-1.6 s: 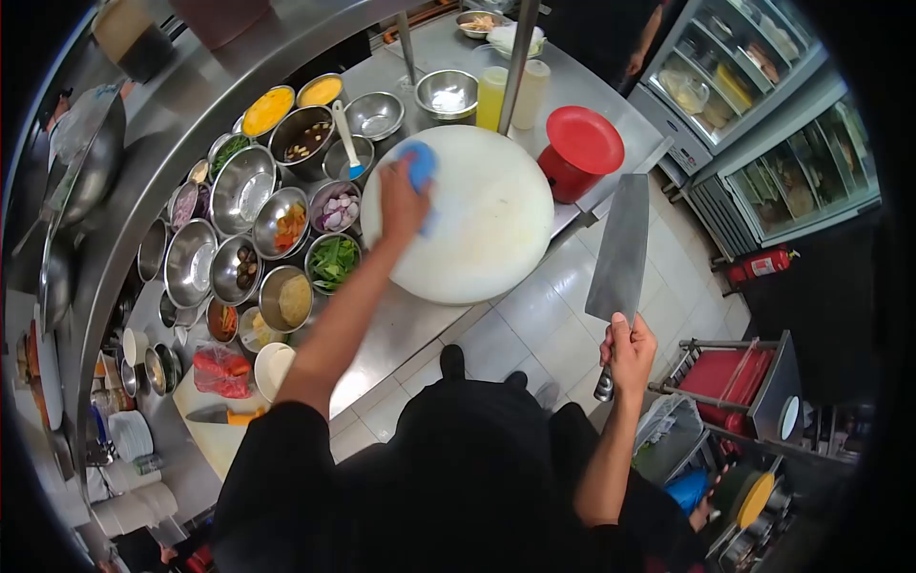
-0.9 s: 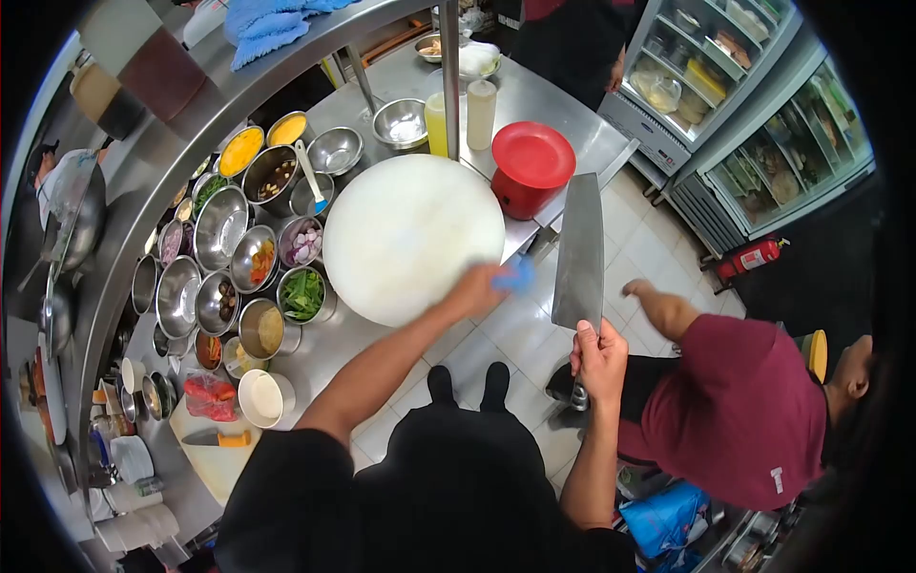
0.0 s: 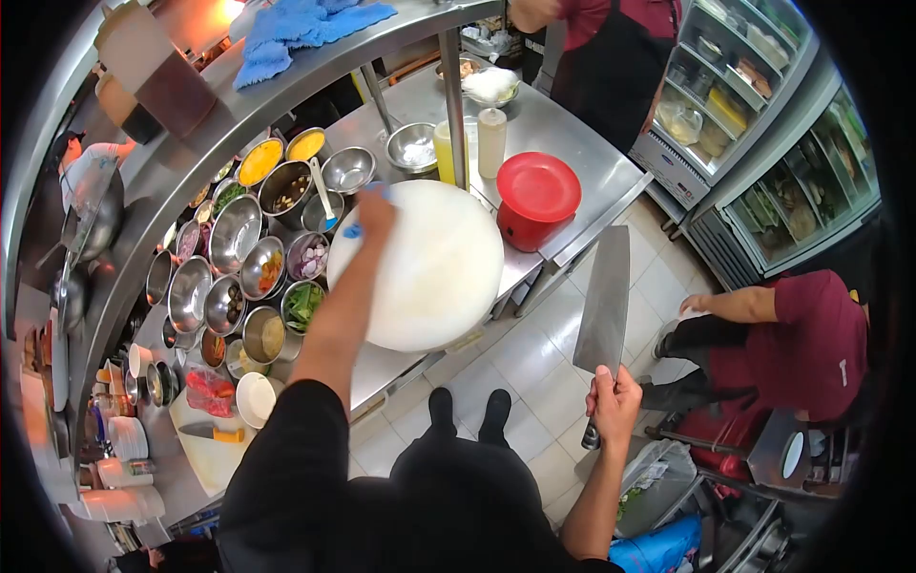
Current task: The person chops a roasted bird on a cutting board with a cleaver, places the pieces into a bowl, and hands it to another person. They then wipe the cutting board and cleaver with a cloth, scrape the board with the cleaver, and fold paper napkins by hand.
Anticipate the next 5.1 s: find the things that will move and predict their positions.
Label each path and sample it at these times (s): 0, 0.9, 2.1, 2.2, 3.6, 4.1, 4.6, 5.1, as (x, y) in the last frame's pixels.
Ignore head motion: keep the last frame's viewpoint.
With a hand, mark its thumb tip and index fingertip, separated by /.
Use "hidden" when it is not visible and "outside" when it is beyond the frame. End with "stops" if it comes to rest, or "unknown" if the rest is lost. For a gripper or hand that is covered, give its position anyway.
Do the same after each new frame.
steel cleaver: (604, 315) (601, 323) (493, 304) (462, 261) (446, 355) (405, 356) (471, 358) (426, 220)
blue wiping cloth: (366, 209) (439, 231) (281, 457) (273, 428) (269, 445) (264, 391) (272, 386) (307, 372)
left hand: (386, 198)/(384, 186) (442, 243)/(449, 228) (276, 447)/(270, 437) (268, 424)/(262, 414) (265, 440)/(261, 429) (260, 391)/(260, 375) (271, 387)/(267, 371) (299, 369)/(295, 358)
right hand: (602, 364)/(593, 379) (602, 367)/(596, 382) (522, 349)/(491, 305) (493, 310)/(465, 268) (474, 422)/(448, 371) (438, 412)/(405, 362) (493, 410)/(465, 364) (439, 243)/(436, 226)

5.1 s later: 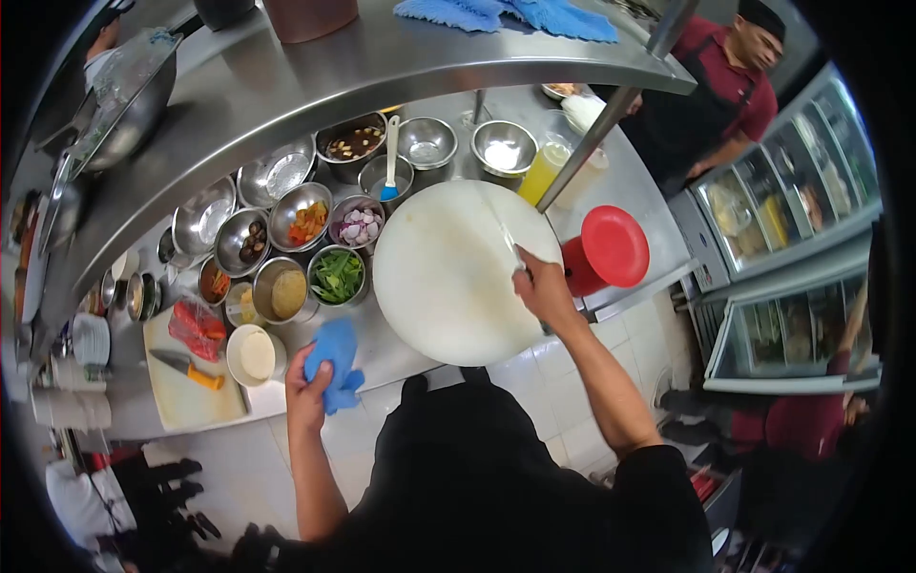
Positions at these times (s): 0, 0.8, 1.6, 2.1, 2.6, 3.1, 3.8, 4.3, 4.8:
steel cleaver: (508, 241) (521, 185) (436, 196) (399, 215) (389, 400) outside outside outside (570, 307)
blue wiping cloth: (335, 361) (361, 504) (332, 485) (423, 520) (452, 564) (588, 568) outside outside (402, 295)
left hand: (329, 358)/(322, 339) (348, 502)/(340, 494) (322, 483)/(315, 476) (411, 521)/(403, 518) outside/(434, 571) outside/(591, 572) outside outside (423, 313)/(400, 294)
right hand: (515, 270)/(514, 249) (525, 192)/(528, 217) (446, 211)/(479, 213) (420, 218)/(450, 210) (409, 410)/(428, 380) outside outside outside (606, 366)/(602, 360)

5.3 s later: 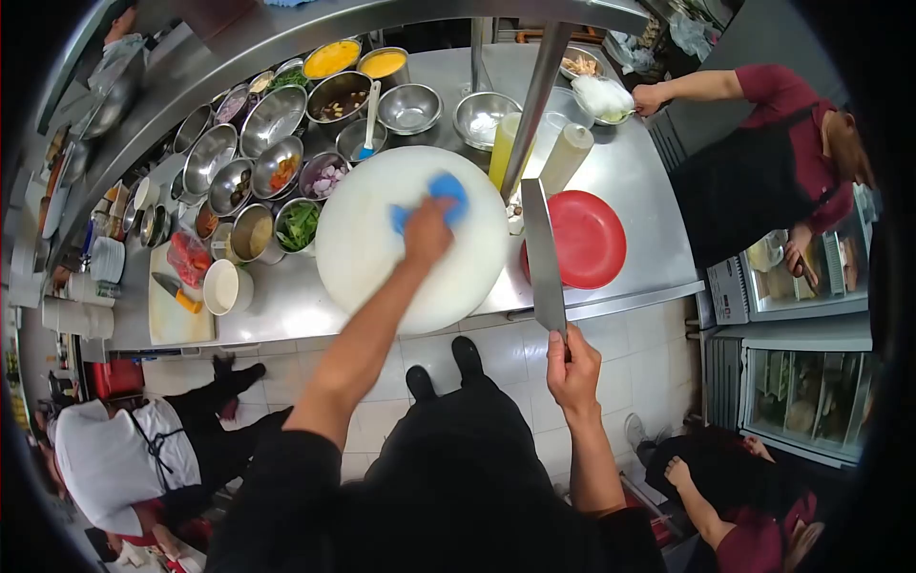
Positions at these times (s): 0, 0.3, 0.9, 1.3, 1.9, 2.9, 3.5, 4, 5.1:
steel cleaver: (544, 265) (439, 222) (414, 230) stops
blue wiping cloth: (441, 199) (351, 365) (328, 410) (273, 310) (360, 384) (520, 336) (519, 315) (485, 402) (438, 376)
left hand: (436, 220)/(448, 199) (341, 369)/(356, 355) (326, 413)/(323, 396) (272, 315)/(259, 302) (360, 384)/(358, 372) (520, 305)/(531, 305) (517, 314)/(530, 319) (495, 411)/(503, 405) (455, 391)/(455, 377)
right hand: (556, 331)/(555, 317) (465, 281)/(452, 247) (523, 202)/(518, 194) (502, 252)/(503, 244) (522, 215)/(516, 202) (516, 283)/(515, 270) (530, 331)/(532, 328) (502, 417)/(508, 411) (542, 390)/(543, 387)

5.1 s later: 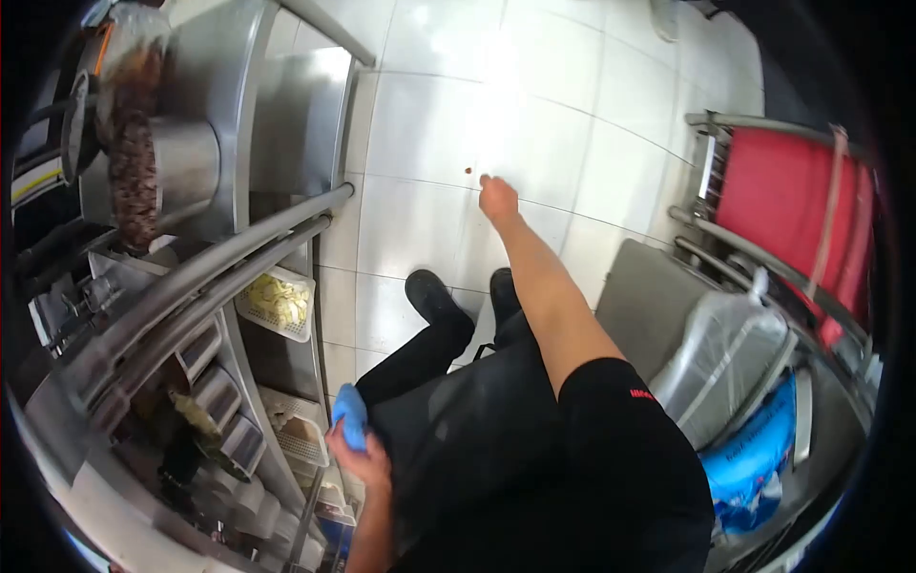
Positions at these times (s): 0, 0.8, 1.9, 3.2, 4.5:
blue wiping cloth: (349, 415) (355, 413) (222, 572) stops
left hand: (367, 428)/(343, 416) (357, 429)/(334, 408) outside (396, 548)/(414, 539) outside/(421, 565)
right hand: (487, 185)/(484, 181) (790, 372)/(793, 368) outside outside (189, 537)/(190, 533)

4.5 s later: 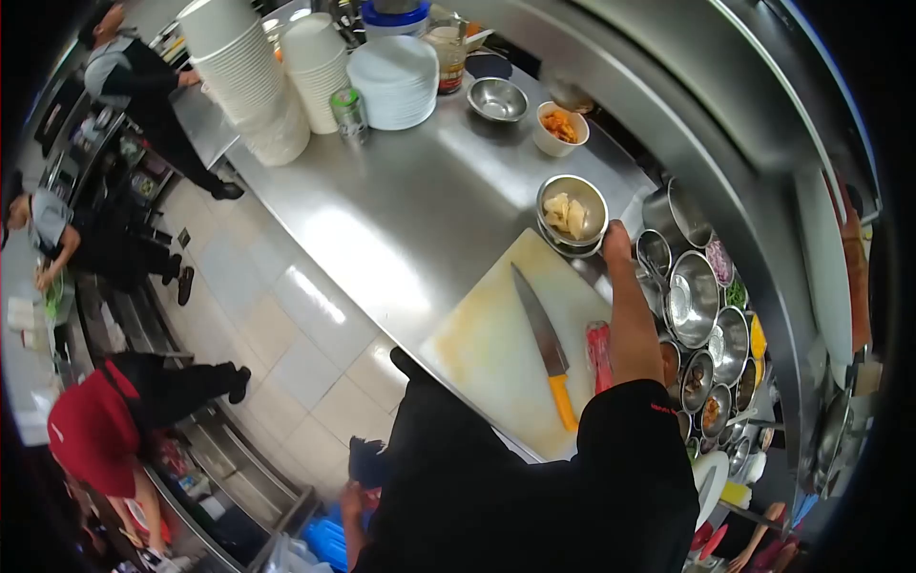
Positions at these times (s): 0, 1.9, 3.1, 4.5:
white bowl of orange food: (560, 129) (560, 129) hidden (156, 556)
left hand: (356, 478)/(354, 473) (363, 344)/(357, 344) (569, 122)/(566, 125) (323, 534)/(339, 536)
right hand: (609, 224)/(604, 223) outside (337, 471)/(342, 474) (170, 531)/(175, 529)

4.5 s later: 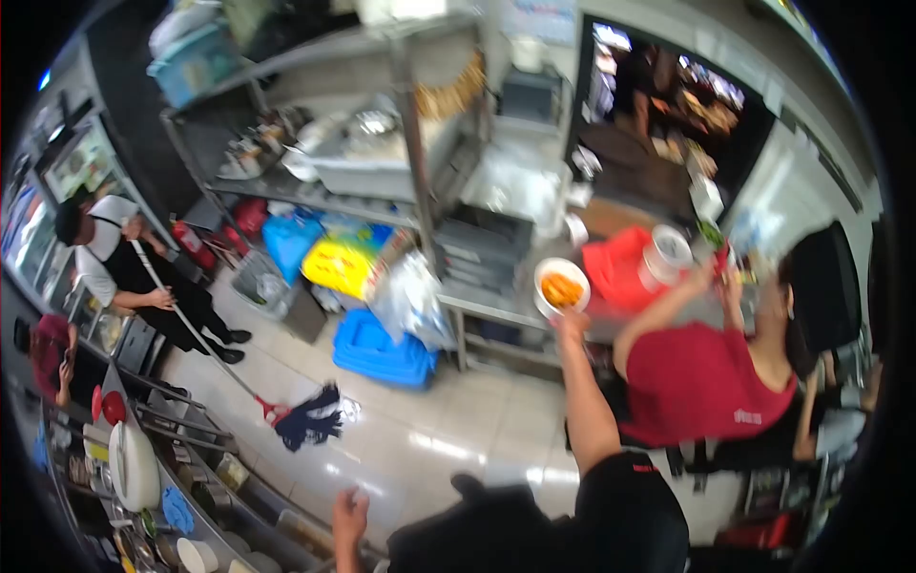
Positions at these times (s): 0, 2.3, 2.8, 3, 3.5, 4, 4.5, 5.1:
white bowl of orange food: (561, 288) (607, 234) hidden hidden hidden hidden hidden hidden
white paper napkin: hidden outside (157, 148) (204, 341) (211, 432) (163, 475) (116, 463) (120, 446)
white paper napkin: hidden hidden hidden hidden hidden hidden (140, 480) (115, 470)
left hand: (364, 493)/(355, 485) (313, 371)/(307, 371) (197, 288)/(218, 262) (184, 351)/(195, 322) (190, 450)/(190, 425) (154, 488)/(155, 475) (129, 484)/(134, 489) (118, 465)/(126, 458)
right hand: (564, 300)/(561, 304) outside (185, 159)/(180, 152) (225, 328)/(216, 327) (203, 418)/(200, 405) (155, 457)/(155, 452) (105, 440)/(108, 440) (115, 433)/(119, 434)

